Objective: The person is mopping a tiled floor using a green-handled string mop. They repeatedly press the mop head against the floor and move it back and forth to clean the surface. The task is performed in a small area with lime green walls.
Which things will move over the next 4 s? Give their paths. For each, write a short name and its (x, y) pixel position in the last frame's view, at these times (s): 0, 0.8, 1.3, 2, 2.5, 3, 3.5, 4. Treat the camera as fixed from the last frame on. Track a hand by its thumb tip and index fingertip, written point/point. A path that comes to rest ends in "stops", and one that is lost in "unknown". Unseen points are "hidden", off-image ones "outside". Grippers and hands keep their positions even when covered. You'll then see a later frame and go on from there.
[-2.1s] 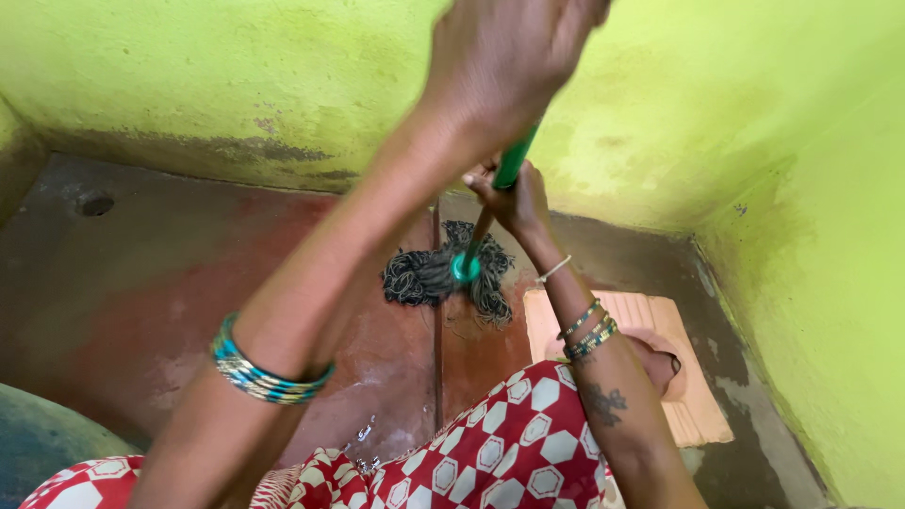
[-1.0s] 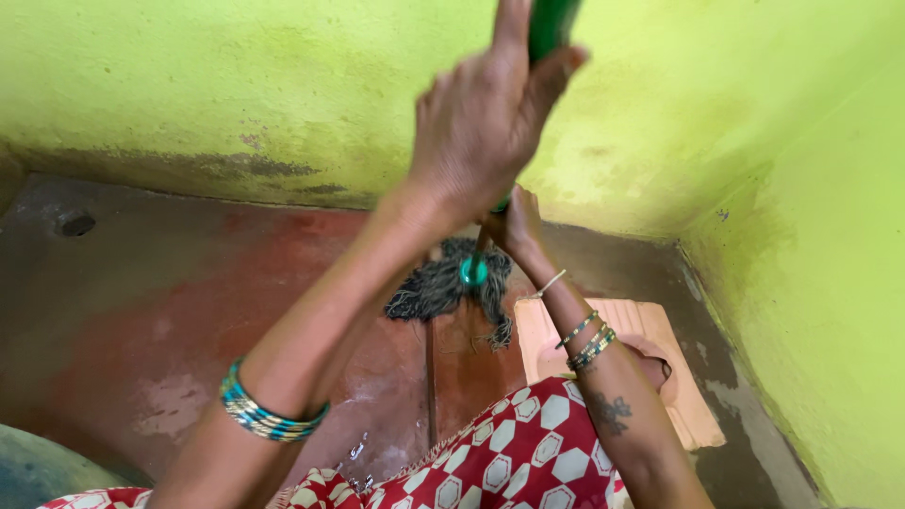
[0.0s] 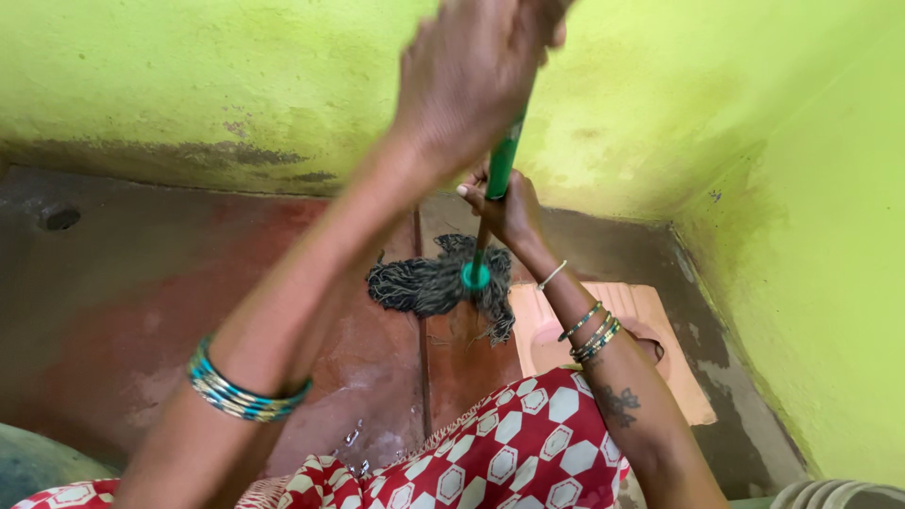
green-handled string mop: (496, 189) (501, 213) (504, 275) (478, 249) (477, 267) (480, 200) (465, 259) (472, 203)
left hand: (552, 13)/(532, 26) outside/(562, 13) (610, 119)/(566, 58) (610, 62)/outside (623, 138)/(609, 62) unknown
right hand: (461, 192)/(472, 192) (459, 217)/(473, 222) (487, 171)/(479, 160) (467, 201)/(481, 204) (456, 189)/(471, 198) (433, 193)/(447, 201) (444, 194)/(453, 178) (418, 210)/(437, 209)

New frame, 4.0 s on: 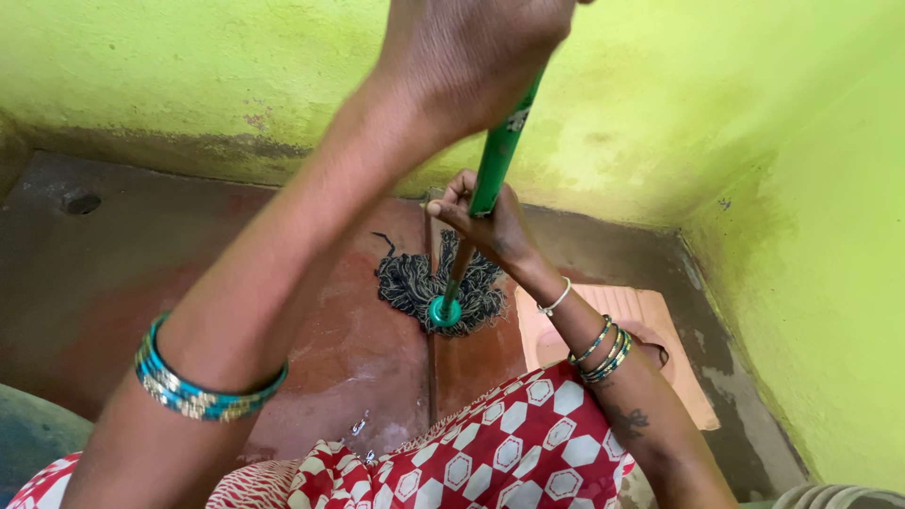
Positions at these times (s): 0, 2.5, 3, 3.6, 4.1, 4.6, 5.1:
green-handled string mop: (482, 205) (470, 195) (476, 200) (469, 202) (453, 224) (463, 206) (443, 235)
left hand: (548, 14)/(537, 11) (545, 27)/outside (573, 38)/(554, 3) (563, 13)/(540, 16) (566, 73)/outside outside (566, 103)/(543, 21)
right hand: (428, 210)/(447, 210) (438, 193)/(447, 195) (433, 198)/(446, 201) (446, 206)/(449, 211) (439, 194)/(449, 178) (425, 205)/(440, 211) (445, 175)/(447, 173)

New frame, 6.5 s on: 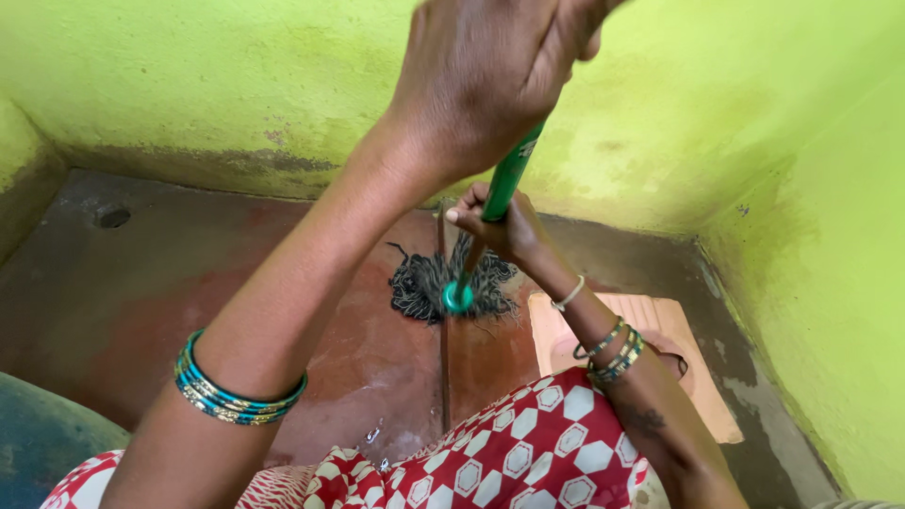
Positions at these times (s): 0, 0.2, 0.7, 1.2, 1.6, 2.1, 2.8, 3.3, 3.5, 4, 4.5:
green-handled string mop: (493, 211) (501, 215) (487, 258) (513, 228) (504, 270) (514, 215) (525, 207) (501, 210) (516, 202) (532, 216) (531, 207)
left hand: (596, 1)/(610, 8) outside/(585, 24) (623, 122)/(600, 57) (614, 35)/(603, 30) (612, 146)/(590, 87) (622, 3)/(581, 14) (604, 96)/(568, 11) outside/(532, 24) (568, 62)/(547, 34) (620, 38)/(603, 21) (604, 42)/(587, 33)
right hand: (450, 217)/(468, 217) (455, 219)/(474, 225) (482, 208)/(485, 200) (472, 234)/(484, 234) (498, 196)/(494, 175) (474, 223)/(498, 230) (493, 212)/(505, 203) (465, 212)/(478, 218) (484, 202)/(496, 210) (493, 220)/(510, 224) (498, 205)/(507, 209)

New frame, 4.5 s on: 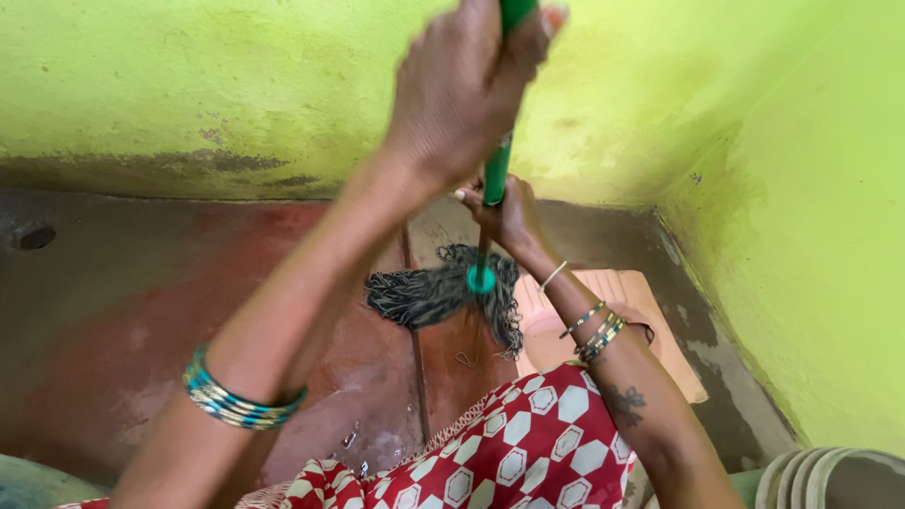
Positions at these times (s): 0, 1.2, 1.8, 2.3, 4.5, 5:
green-handled string mop: (492, 195) (481, 193) (470, 186) (442, 223) (448, 240) (473, 208)
left hand: (547, 21)/(531, 12) (529, 72)/outside outside (557, 32)/outside (571, 24)/outside outside
right hand: (461, 194)/(470, 198) (463, 194)/(471, 196) (433, 188)/(445, 176) (437, 177)/(446, 176) (437, 187)/(447, 187) (432, 218)/(444, 205)

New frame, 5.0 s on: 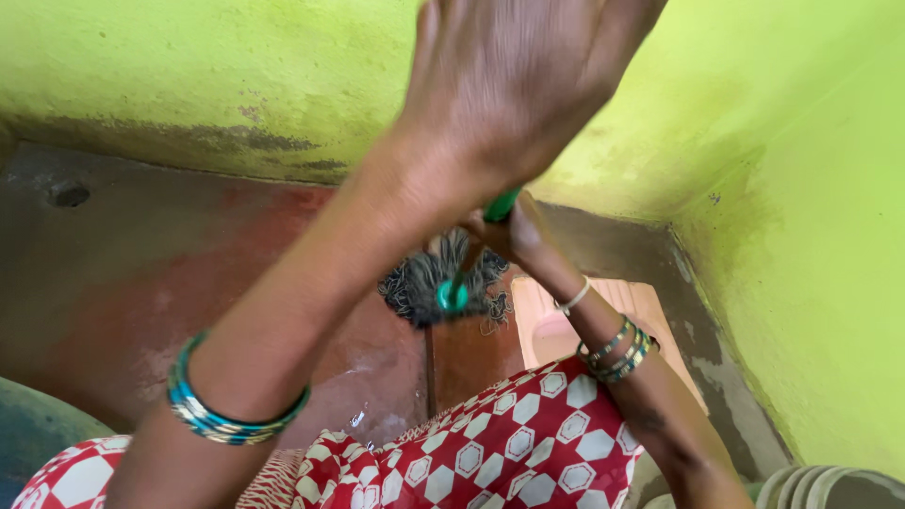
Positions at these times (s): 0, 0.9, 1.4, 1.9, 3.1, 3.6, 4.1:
green-handled string mop: (498, 209) (481, 265) (496, 205) (475, 220) (512, 184) (483, 222) (505, 188)
left hand: (643, 6)/outside (592, 128)/(572, 26) unknown
right hand: (453, 216)/(465, 204) (449, 187)/(457, 177) (448, 208)/(467, 206) (466, 187)/(476, 172) (473, 180)/(486, 177) (461, 184)/(481, 174) (464, 183)/(472, 192)

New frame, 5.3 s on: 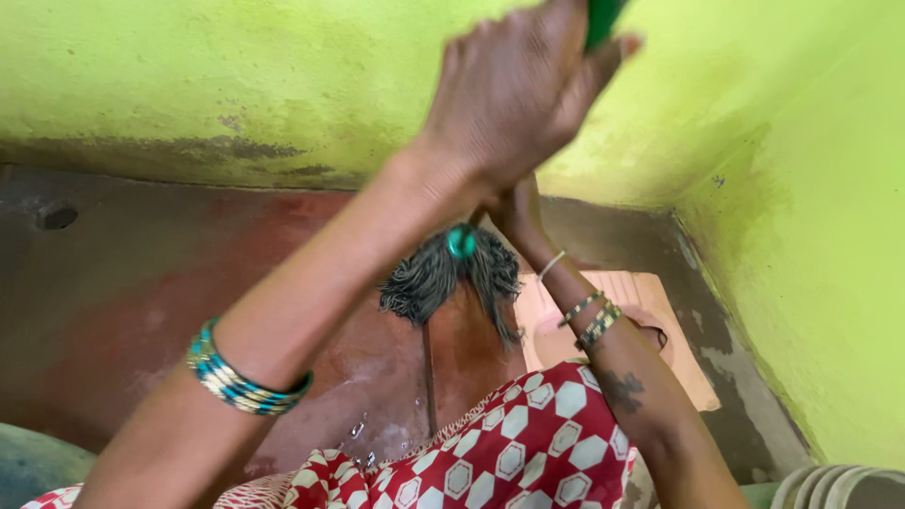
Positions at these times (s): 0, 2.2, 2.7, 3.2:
green-handled string mop: (474, 219) (510, 207) (520, 200) (522, 207)
right hand: (465, 176)/(479, 181) (463, 208)/(481, 223) (485, 203)/(501, 202) (482, 208)/(497, 219)

